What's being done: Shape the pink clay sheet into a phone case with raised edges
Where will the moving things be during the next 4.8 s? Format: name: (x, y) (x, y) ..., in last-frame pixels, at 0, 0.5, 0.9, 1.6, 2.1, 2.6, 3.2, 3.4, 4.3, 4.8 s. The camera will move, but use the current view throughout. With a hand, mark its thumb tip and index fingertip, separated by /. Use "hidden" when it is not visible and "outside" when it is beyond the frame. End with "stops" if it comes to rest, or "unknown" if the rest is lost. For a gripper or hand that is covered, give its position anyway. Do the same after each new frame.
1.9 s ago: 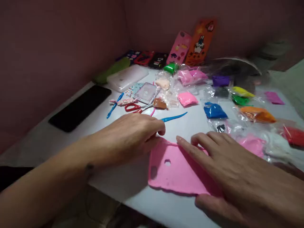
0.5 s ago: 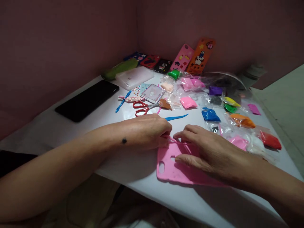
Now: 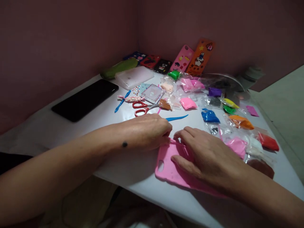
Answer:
pink clay phone case: (190, 169) (192, 170) (192, 170) (192, 170) (191, 171) (195, 172) (202, 180) (207, 186) (212, 185) (207, 179)
left hand: (168, 138)/(161, 144) (165, 136)/(162, 142) (164, 136)/(158, 143) (163, 134)/(156, 141) (163, 131)/(150, 138) (166, 157)/(163, 139) (165, 178)/(175, 144) (164, 177)/(177, 152) (173, 134)/(181, 127) (183, 129)/(182, 138)
right hand: (176, 153)/(178, 148) (188, 146)/(186, 148) (186, 142)/(185, 148) (188, 143)/(185, 150) (188, 144)/(180, 145) (188, 142)/(183, 145) (189, 145)/(185, 151) (188, 141)/(191, 155) (194, 136)/(193, 143) (193, 133)/(198, 143)

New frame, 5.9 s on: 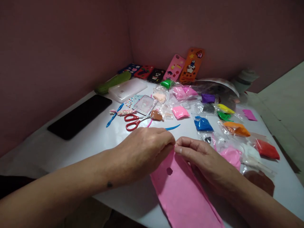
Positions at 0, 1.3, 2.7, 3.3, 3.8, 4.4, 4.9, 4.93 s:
left hand: (171, 145)/(173, 149) (171, 148)/(171, 153) (170, 143)/(174, 141) (173, 142)/(175, 146) (170, 139)/(172, 144) (172, 139)/(173, 144) (169, 141)/(169, 146) (169, 140)/(168, 146)
right hand: (172, 148)/(174, 155) (172, 150)/(177, 157) (175, 147)/(179, 155) stops

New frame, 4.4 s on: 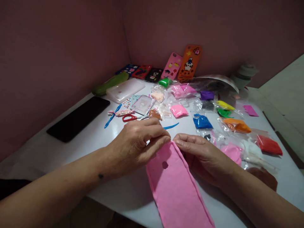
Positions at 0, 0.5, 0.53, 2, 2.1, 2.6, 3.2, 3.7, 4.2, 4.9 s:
pink clay phone case: (176, 187) (176, 188) (176, 187) (177, 190) (179, 191) (178, 189) (177, 186) (173, 184) (166, 184) (166, 183)
left hand: (168, 138)/(170, 143) (166, 140)/(166, 145) (165, 139)/(165, 145) (172, 147)/(183, 151) (172, 147)/(180, 152) (166, 142)/(169, 147) (166, 139)/(171, 143) (173, 139)/(165, 151) (178, 149)/(168, 152) (178, 146)/(168, 151)
right hand: (174, 142)/(177, 151) (174, 144)/(177, 152) (174, 143)/(178, 152) (173, 149)/(172, 151) (173, 148)/(173, 151) (173, 146)/(174, 153) (173, 144)/(177, 151) (178, 143)/(182, 151) (173, 145)/(176, 155) (172, 144)/(175, 154)

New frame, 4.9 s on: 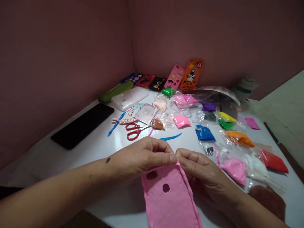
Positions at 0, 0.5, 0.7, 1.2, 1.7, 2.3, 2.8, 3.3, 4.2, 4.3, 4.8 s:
pink clay phone case: (171, 203) (174, 204) (174, 204) (176, 203) (177, 201) (179, 197) (178, 194) (178, 197) (179, 203) (180, 205) (183, 207)
left hand: (183, 162)/(173, 166) (183, 160)/(177, 164) (180, 164)/(176, 162) (176, 163)/(174, 167) (175, 162)/(175, 160) (171, 157)/(175, 155) (171, 148)/(176, 145) (173, 154)/(174, 155) (175, 161)/(181, 165) (177, 162)/(181, 166) (178, 165)/(183, 169)
right hand: (177, 159)/(179, 170) (177, 157)/(178, 167) (178, 158)/(182, 168) (178, 156)/(181, 169) (179, 154)/(180, 166) (179, 156)/(182, 164) (180, 157)/(181, 164) (179, 160)/(178, 165) (178, 167)/(176, 167) (177, 167)/(177, 167) (175, 171)/(180, 170)

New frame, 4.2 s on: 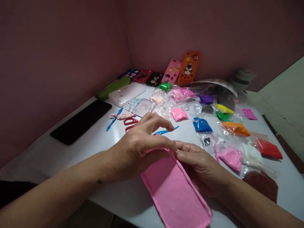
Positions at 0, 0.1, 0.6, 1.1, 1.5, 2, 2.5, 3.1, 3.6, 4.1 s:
pink clay phone case: (174, 186) (175, 188) (178, 189) (179, 190) (178, 190) (178, 189) (180, 188) (180, 188) (181, 191) (181, 193)
left hand: (170, 149)/(176, 152) (172, 149)/(177, 153) (173, 152)/(178, 156) (176, 156)/(180, 158) (178, 160)/(185, 167) (177, 161)/(184, 165) (174, 160)/(183, 162) (176, 157)/(181, 161) (179, 161)/(185, 164) (177, 165)/(185, 168)
right hand: (173, 154)/(172, 155) (173, 155)/(173, 155) (170, 158)/(175, 158) (170, 158)/(170, 156) (171, 161)/(178, 164) (170, 162)/(176, 163) (171, 161)/(172, 158) (169, 158)/(166, 155) (173, 169)/(173, 164) (170, 160)/(166, 156)

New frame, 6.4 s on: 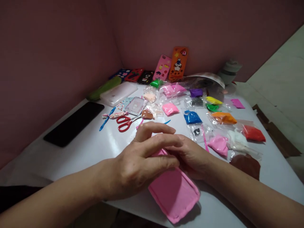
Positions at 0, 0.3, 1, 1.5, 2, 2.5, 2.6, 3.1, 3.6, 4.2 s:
pink clay phone case: (165, 177) (163, 176) (160, 165) (155, 177) (150, 171) (149, 170) (149, 170) (148, 171) stops
left hand: (173, 161)/(182, 161) (178, 161)/(190, 155) (150, 129)/(152, 117) (157, 144)/(161, 132) (155, 135)/(157, 132) (153, 132)/(158, 136) (154, 132)/(159, 134) (156, 134)/(160, 137) (157, 136)/(161, 137) (157, 137)/(160, 138)
right hand: (159, 148)/(155, 145) (160, 152)/(151, 145) (162, 136)/(162, 138) (162, 134)/(163, 142) (163, 129)/(168, 140) (163, 130)/(167, 140) (163, 131)/(167, 140) (163, 136)/(166, 141) (161, 135)/(164, 144) (160, 133)/(163, 147)

